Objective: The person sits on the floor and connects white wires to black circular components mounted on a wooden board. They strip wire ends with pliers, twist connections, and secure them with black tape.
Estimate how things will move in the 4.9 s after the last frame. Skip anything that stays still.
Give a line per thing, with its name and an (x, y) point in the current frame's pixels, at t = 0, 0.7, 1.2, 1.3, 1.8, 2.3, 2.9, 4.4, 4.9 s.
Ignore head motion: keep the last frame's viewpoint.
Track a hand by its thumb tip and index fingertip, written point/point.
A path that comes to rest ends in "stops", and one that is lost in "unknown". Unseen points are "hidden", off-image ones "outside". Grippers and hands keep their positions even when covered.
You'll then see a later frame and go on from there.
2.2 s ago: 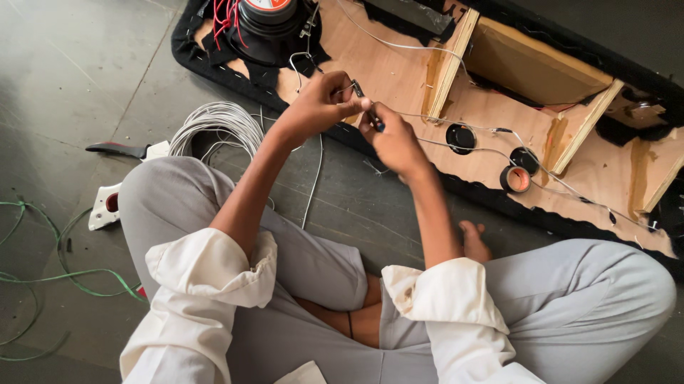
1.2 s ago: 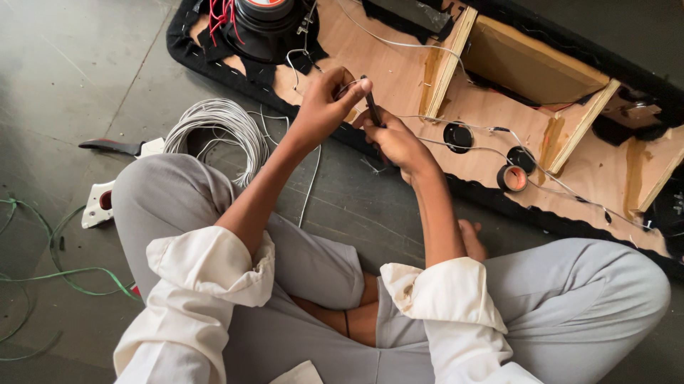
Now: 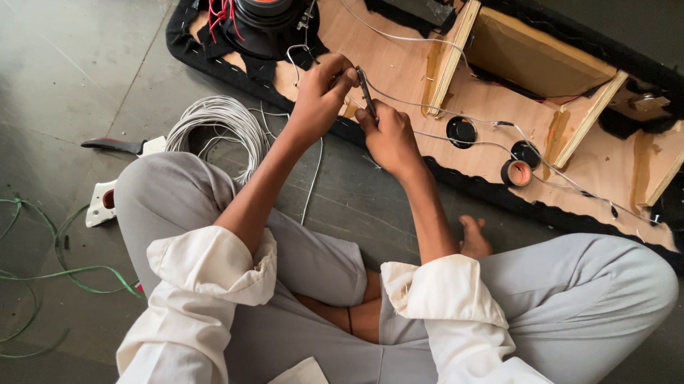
pliers with red and blue handles: (368, 100) (374, 107) (376, 104) (372, 104) (363, 104) (370, 109) (388, 108) (375, 103) (373, 101)
left hand: (355, 71)/(352, 80) (375, 99)/(333, 95) (373, 90)/(349, 95) (372, 88)/(351, 92) (346, 73)/(340, 65) (345, 74)/(340, 79) (343, 74)/(350, 83) (372, 88)/(353, 90) (372, 87)/(353, 90)
right hand: (360, 112)/(368, 120) (357, 114)/(364, 133) (365, 108)/(367, 103) (365, 114)/(368, 101) (373, 128)/(371, 116) (378, 122)/(374, 111) (387, 133)/(378, 127) (359, 109)/(368, 128) (358, 100)/(373, 126)

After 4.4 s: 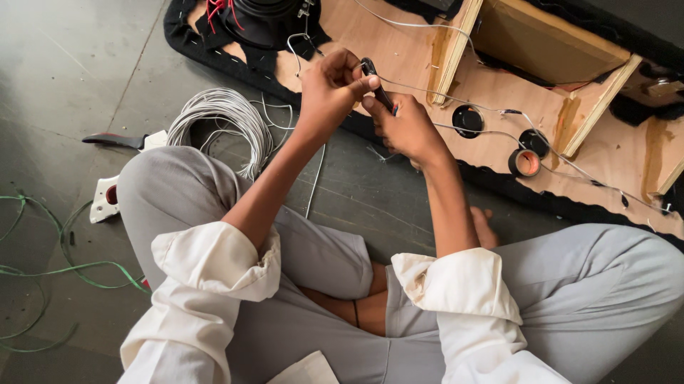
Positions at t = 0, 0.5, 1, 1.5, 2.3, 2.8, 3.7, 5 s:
pliers with red and blue handles: (381, 94) (378, 92) (383, 99) (379, 89) (378, 92) (381, 95) (456, 132) hidden
white wire with taped joint: (440, 95) (440, 95) (443, 94) (449, 90) (445, 82) (450, 81) (385, 149) (385, 149)
long white speaker wire: (445, 126) (445, 126) (445, 126) (445, 126) (445, 126) (445, 126) (412, 119) (396, 116)
left hand: (378, 78)/(358, 80) (377, 77)/(358, 80) (377, 73)/(362, 77) (367, 44)/(371, 65) (364, 48)/(364, 74) (368, 53)/(374, 77) (343, 57)/(342, 66) (347, 94)/(346, 89)
right hand: (364, 100)/(374, 119) (363, 90)/(379, 118) (373, 83)/(378, 118) (372, 90)/(360, 99) (371, 98)/(358, 101) (372, 104)/(371, 115) (441, 135)/(455, 142) (460, 173)/(444, 158)

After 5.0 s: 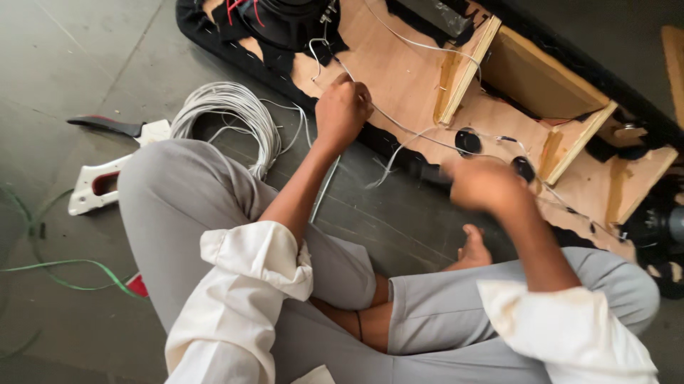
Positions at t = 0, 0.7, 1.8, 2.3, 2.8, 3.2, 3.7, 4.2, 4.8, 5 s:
pliers with red and blue handles: hidden (395, 99) (389, 103) (389, 105) (390, 104) (391, 104) (388, 103) (397, 104) (434, 78) (411, 89)
long white speaker wire: (410, 131) (390, 120) (356, 78) (356, 78) (356, 77) (356, 76) (353, 72) (349, 63) (390, 124) (464, 152)
left hand: (365, 103)/(365, 99) (359, 100)/(356, 98) (365, 96)/(358, 96) (362, 96)/(359, 96) (365, 98)/(360, 98) (366, 98)/(361, 98) (366, 95)/(361, 96) (367, 92)/(362, 93) (332, 66)/(329, 67) (362, 84)/(349, 79)
right hand: (464, 193)/(448, 176) (412, 126)/(402, 88) (409, 121)/(403, 101) (410, 118)/(404, 104) (409, 111)/(407, 105) (407, 110)/(407, 104) (407, 111)/(406, 108) (415, 102)/(420, 95) (409, 85)/(412, 82) (384, 103)/(392, 92)

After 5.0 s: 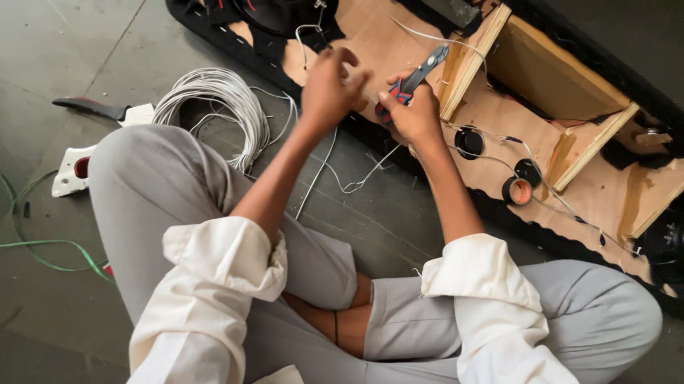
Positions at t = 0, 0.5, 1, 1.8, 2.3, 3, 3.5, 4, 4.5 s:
pliers with red and blue handles: (411, 82) (400, 79) (411, 88) (387, 102) (388, 101) (628, 59) (312, 112) (310, 145) (308, 176)
white wire with taped joint: (393, 150) (393, 150) (393, 150) (393, 150) (393, 150) (393, 150) (393, 150) (437, 132) (475, 126)
long white speaker wire: (462, 151) (376, 99) (388, 111) (354, 72) (354, 71) (399, 125) (399, 125) (399, 125) (384, 112)
left hand: (361, 73)/(348, 67) (359, 87)/(347, 92) (357, 95)/(353, 89) (359, 93)/(356, 93) (360, 91)/(355, 90) (357, 86)/(351, 87) (335, 56)/(308, 49) (338, 162)/(327, 155) (376, 90)/(371, 104)
right hand: (382, 95)/(392, 83) (384, 95)/(397, 87) (424, 102)/(411, 79) (399, 112)/(402, 96) (401, 111)/(405, 101) (547, 44)/(543, 43) (330, 113)/(325, 107) (382, 183)/(385, 176) (384, 98)/(386, 98)

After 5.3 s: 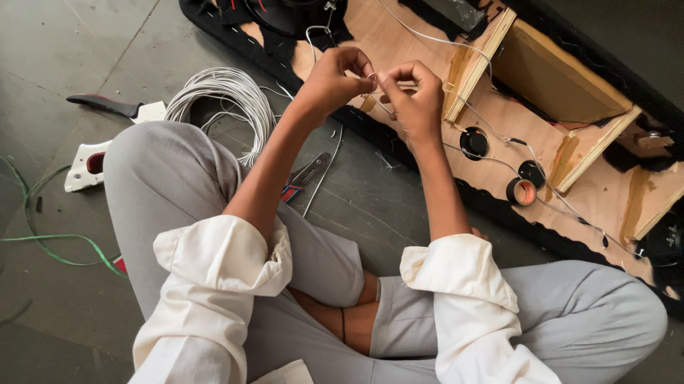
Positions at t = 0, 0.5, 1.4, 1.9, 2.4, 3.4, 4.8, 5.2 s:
white wire with taped joint: (466, 102) (463, 99) (461, 103) (460, 102) (453, 98) (443, 98) (456, 98) (460, 99)
long white speaker wire: (385, 108) (442, 143) (433, 142) (434, 141) (431, 143) (373, 107) (371, 102) (370, 98)
left hand: (376, 81)/(369, 78) (359, 82)/(350, 76) (356, 85)/(351, 84) (359, 86)/(357, 86) (368, 89)/(360, 88) (359, 90)/(355, 87) (362, 92)/(361, 93) (366, 83)/(362, 94)
right hand: (382, 75)/(388, 79) (375, 84)/(377, 79) (373, 89)/(373, 86) (371, 86)/(370, 85) (371, 86)/(373, 85) (372, 92)/(369, 91) (372, 94)/(376, 94) (375, 93)/(375, 89)

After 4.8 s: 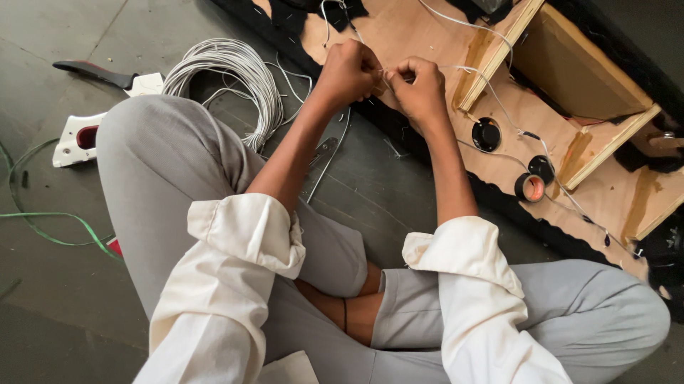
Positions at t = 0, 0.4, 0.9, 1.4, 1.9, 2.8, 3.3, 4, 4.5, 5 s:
long white speaker wire: (385, 83) (384, 79) (386, 82) (450, 134) (385, 80) (447, 136) (386, 86) (384, 79) (443, 128) (447, 130)
left hand: (378, 71)/(377, 73) (382, 62)/(376, 74) (383, 55)/(378, 61) (382, 53)/(375, 55) (373, 66)/(372, 68) (373, 69)/(372, 64) (376, 69)/(375, 65) (375, 69)/(374, 64) (378, 67)/(376, 70) (373, 61)/(375, 70)

